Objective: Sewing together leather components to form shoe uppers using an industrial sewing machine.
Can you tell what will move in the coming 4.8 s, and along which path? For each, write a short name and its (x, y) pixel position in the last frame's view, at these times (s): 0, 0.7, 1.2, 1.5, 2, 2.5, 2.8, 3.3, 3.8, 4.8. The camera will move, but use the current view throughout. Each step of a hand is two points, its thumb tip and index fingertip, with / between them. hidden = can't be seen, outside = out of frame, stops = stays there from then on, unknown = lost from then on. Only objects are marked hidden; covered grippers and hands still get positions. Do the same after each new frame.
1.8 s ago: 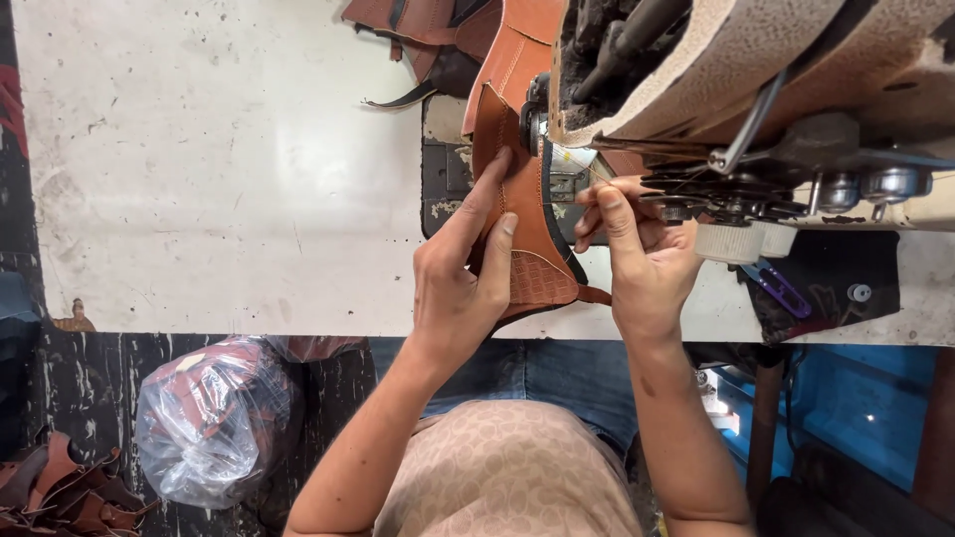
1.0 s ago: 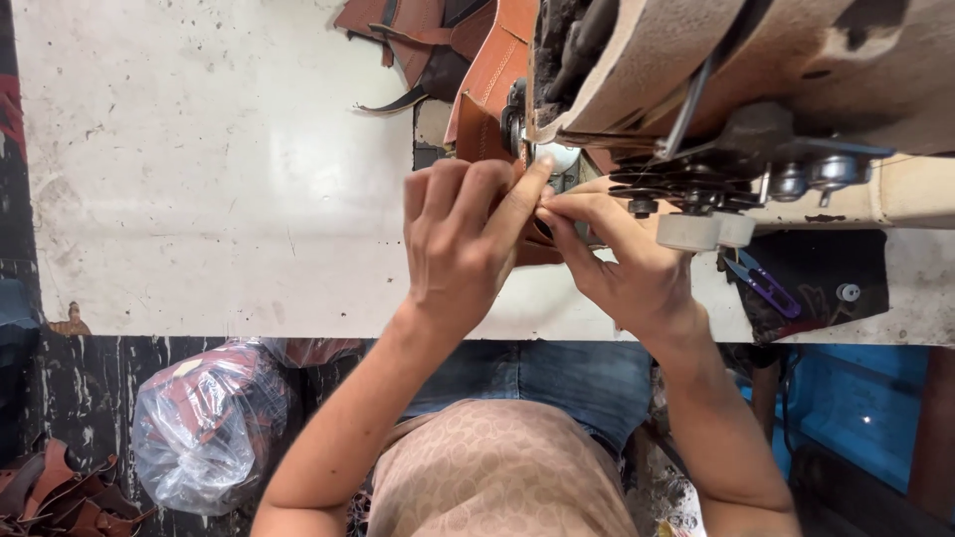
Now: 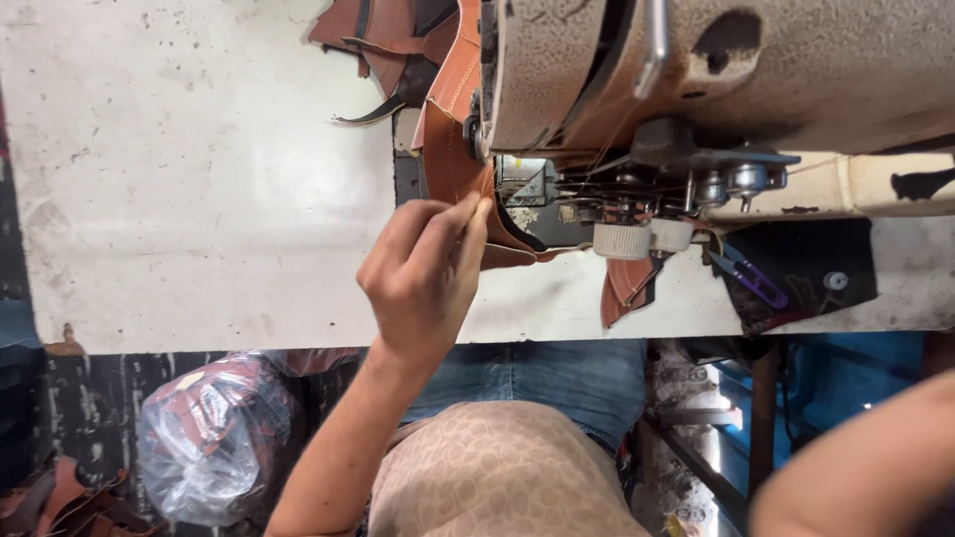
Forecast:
brown leather shoe upper with strap: (460, 176) (466, 221) (480, 247) (481, 246) (478, 236) (474, 223) (472, 215) (469, 218) (466, 194) (468, 188)
pale yellow tape roll: hidden hidden hidden hidden hidden (438, 282) (431, 284) (418, 263) (402, 196) (407, 204)
left hand: (485, 206)/(474, 210) (486, 219)/(450, 189) (463, 211)/(449, 150) (461, 214)/(446, 151) (456, 195)/(447, 134) (456, 265)/(451, 255) (449, 267)/(454, 231) (436, 245)/(440, 206) (431, 184)/(439, 144) (435, 189)/(438, 152)
right hand: (582, 246)/(592, 212) (508, 200)/(503, 180) (542, 188)/(535, 176) (557, 195)/(540, 175) (580, 184)/(593, 147) (536, 226)/(544, 192) (505, 209)/(499, 190) (510, 213)/(500, 192) (519, 208)/(505, 190) (629, 222)/(626, 212)

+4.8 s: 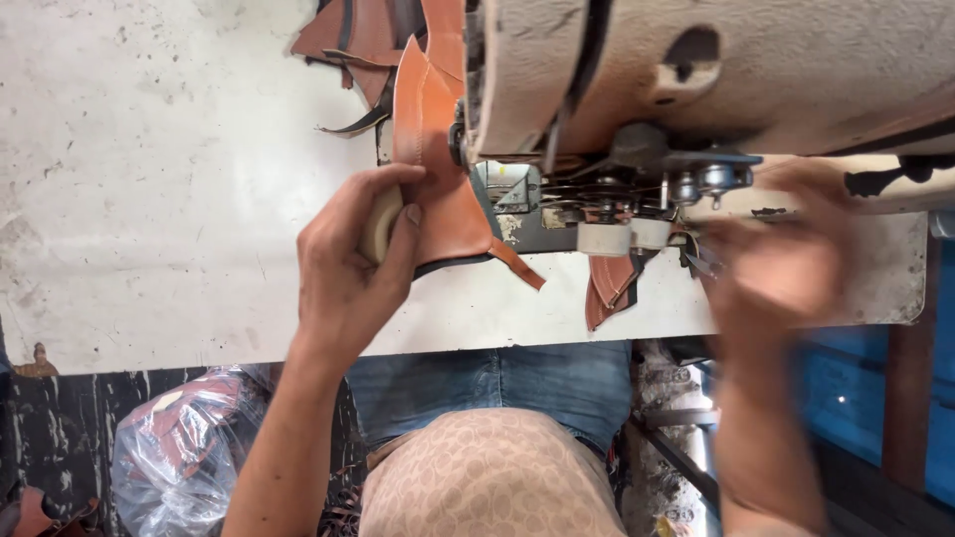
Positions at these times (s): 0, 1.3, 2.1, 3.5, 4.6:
brown leather shoe upper with strap: (445, 206) (408, 343) (424, 285) (454, 344) (452, 346)
purple thread snips: (704, 264) (704, 264) (424, 360) (401, 331) (390, 330)
pale yellow tape roll: (384, 224) (362, 392) (471, 304) hidden hidden
left hand: (412, 208)/(413, 171) (385, 374)/(380, 339) (416, 388)/(423, 349) (396, 329)/(370, 297) (388, 332)/(361, 296)
right hand: (604, 230)/(601, 220) (793, 299)/(792, 288) (444, 379)/(435, 362) (450, 264)/(432, 269) (434, 274)/(415, 286)

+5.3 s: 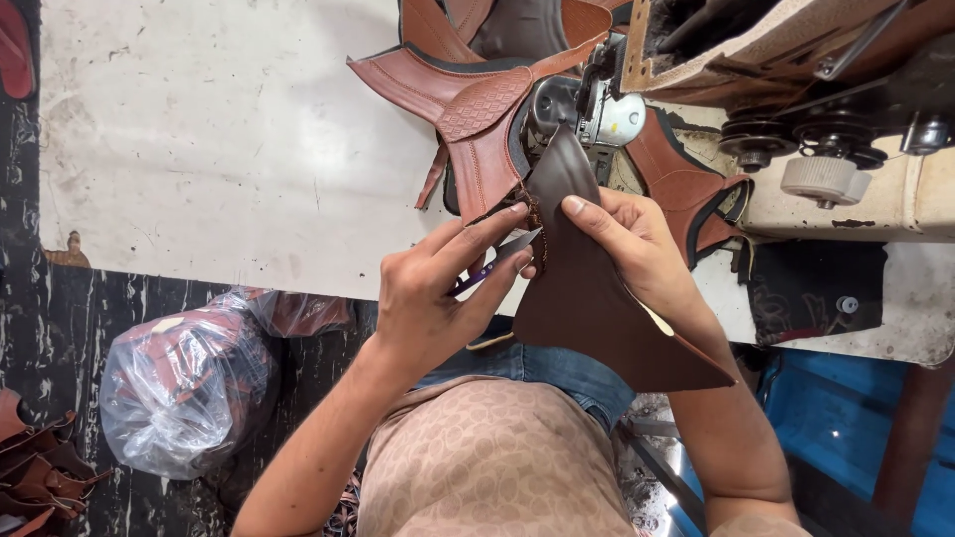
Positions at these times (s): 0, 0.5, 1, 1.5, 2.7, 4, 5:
brown leather shoe upper with strap: (579, 283) (571, 286) (569, 288) (571, 280) (563, 278) (480, 271) (472, 271)
purple thread snips: (489, 265) (501, 248) (479, 250) (499, 261) (450, 254) (417, 262) (425, 230)
left hand: (523, 259)/(518, 206) (532, 248)/(523, 209) (522, 234)/(519, 195) (523, 251)/(518, 203) (480, 223)/(478, 186) (448, 240)/(460, 234) (472, 210)/(452, 231)
right hand: (575, 205)/(544, 216) (569, 214)/(545, 216) (571, 209)/(542, 218) (577, 207)/(550, 209) (570, 189)/(528, 195) (570, 200)/(555, 201) (561, 224)/(586, 244)

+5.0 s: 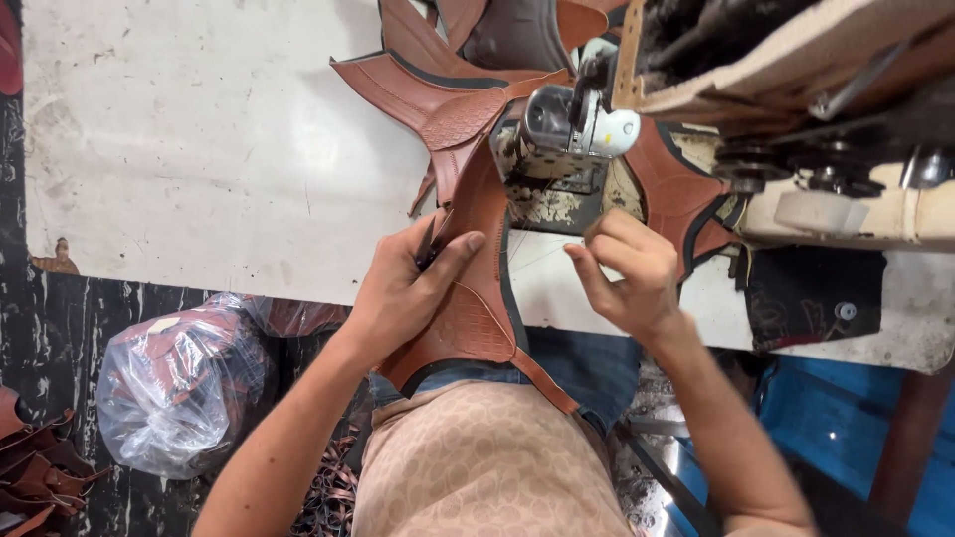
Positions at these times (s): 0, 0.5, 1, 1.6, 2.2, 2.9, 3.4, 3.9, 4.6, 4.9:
brown leather shoe upper with strap: (475, 298) (470, 295) (398, 292) (435, 318) (323, 299) (490, 308) (508, 303) (507, 305) (509, 296) (500, 294)
purple thread snips: (427, 248) (450, 243) (376, 233) (416, 274) (285, 250) (450, 297) (471, 297) (473, 299) (478, 306) (453, 300)
left hand: (475, 237)/(455, 256) (483, 239)/(475, 244) (429, 231)/(435, 225) (450, 274)/(451, 267) (336, 247)/(344, 237) (488, 285)/(489, 269) (502, 286)/(505, 267) (506, 290)/(509, 276) (500, 290)/(498, 275) (483, 282)/(483, 266)
right hand: (566, 252)/(592, 272) (520, 279)/(523, 268) (648, 195)/(670, 226) (549, 252)/(524, 237) (633, 242)/(665, 273) (507, 274)/(512, 246) (530, 256)/(531, 237) (532, 257)/(530, 244) (524, 254)/(528, 244) (535, 264)/(535, 262)

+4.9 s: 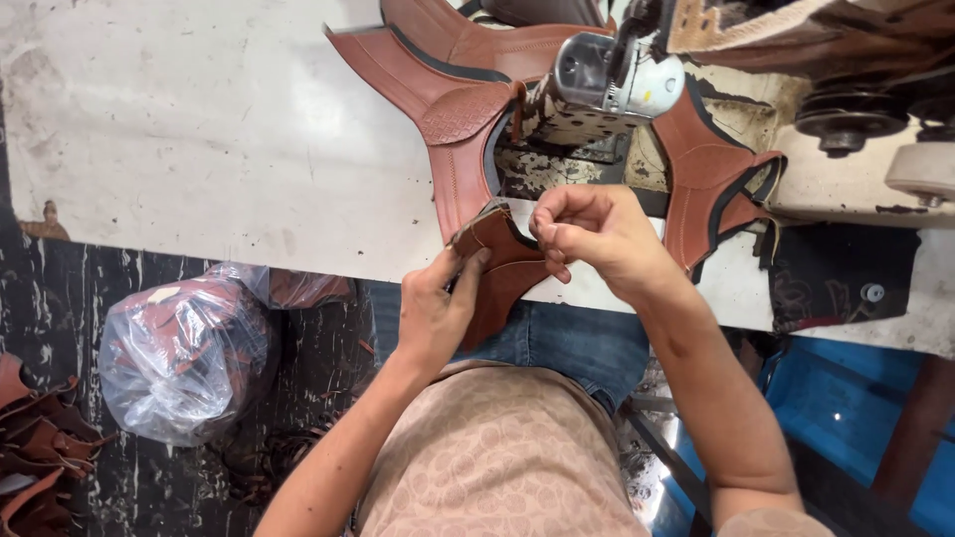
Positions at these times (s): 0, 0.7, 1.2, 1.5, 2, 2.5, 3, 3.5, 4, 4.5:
brown leather shoe upper with strap: (501, 272) (502, 272) (512, 269) (517, 267) (523, 262) (522, 267) (529, 262) (526, 262) (514, 267) (506, 245)
purple thread snips: (452, 279) (484, 234) hidden hidden hidden hidden hidden (480, 220) (465, 228) (481, 216)
left hand: (483, 259)/(483, 242) (489, 238)/(471, 188) (498, 219)/(508, 181) (490, 206)/(509, 170) (493, 221)/(494, 178) (491, 222)/(494, 183) (515, 248)/(520, 210) (505, 217)/(514, 193) (502, 229)/(493, 194) (575, 230)/(563, 187)
right hand: (538, 240)/(538, 237) (516, 222)/(537, 173) (544, 195)/(544, 186) (545, 211)/(539, 204) (519, 219)/(524, 187) (525, 206)/(531, 201) (574, 187)/(551, 200) (833, 295)/(769, 330) (522, 227)/(533, 210) (769, 307)/(754, 287)

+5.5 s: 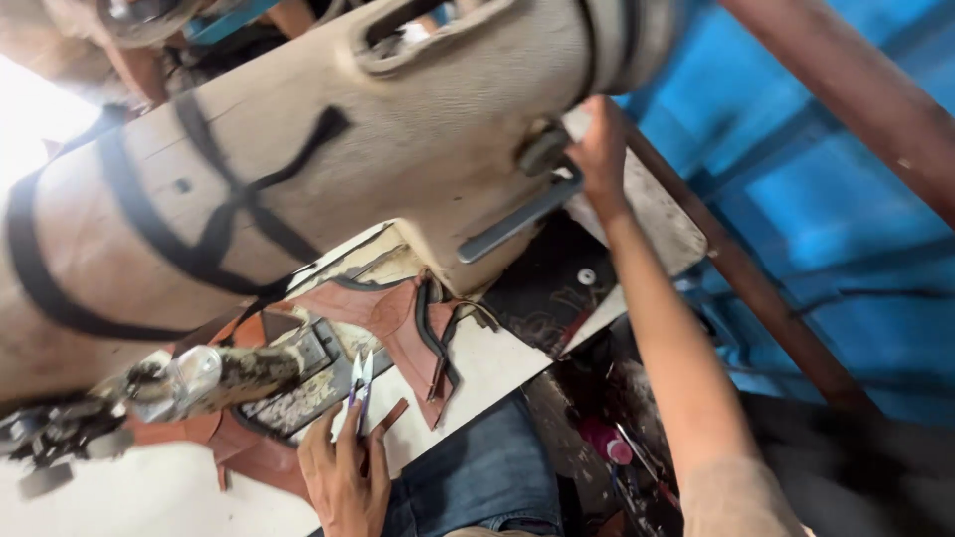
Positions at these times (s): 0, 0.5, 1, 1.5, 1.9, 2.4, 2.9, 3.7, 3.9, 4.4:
purple thread snips: (360, 392) (387, 393) (387, 393) (387, 393) (387, 393) (320, 427) (237, 468) (230, 475) (229, 476) (224, 480)
plastic oil bottle with nozzle: hidden hidden (421, 479) outside outside outside outside outside outside outside
left hand: (373, 431)/(351, 403) (129, 479)/(94, 454) (114, 432)/(147, 423) (94, 449)/(132, 443) (88, 444)/(126, 426) (335, 454)/(312, 413) (129, 521)/(133, 499) (114, 435)/(119, 478) (100, 441)/(117, 465) (69, 504)/(126, 520)
right hand: (577, 141)/(585, 127) (585, 216)/(593, 202) (401, 508)/(424, 449) outside outside outside/(306, 522) outside/(305, 528) outside outside outside

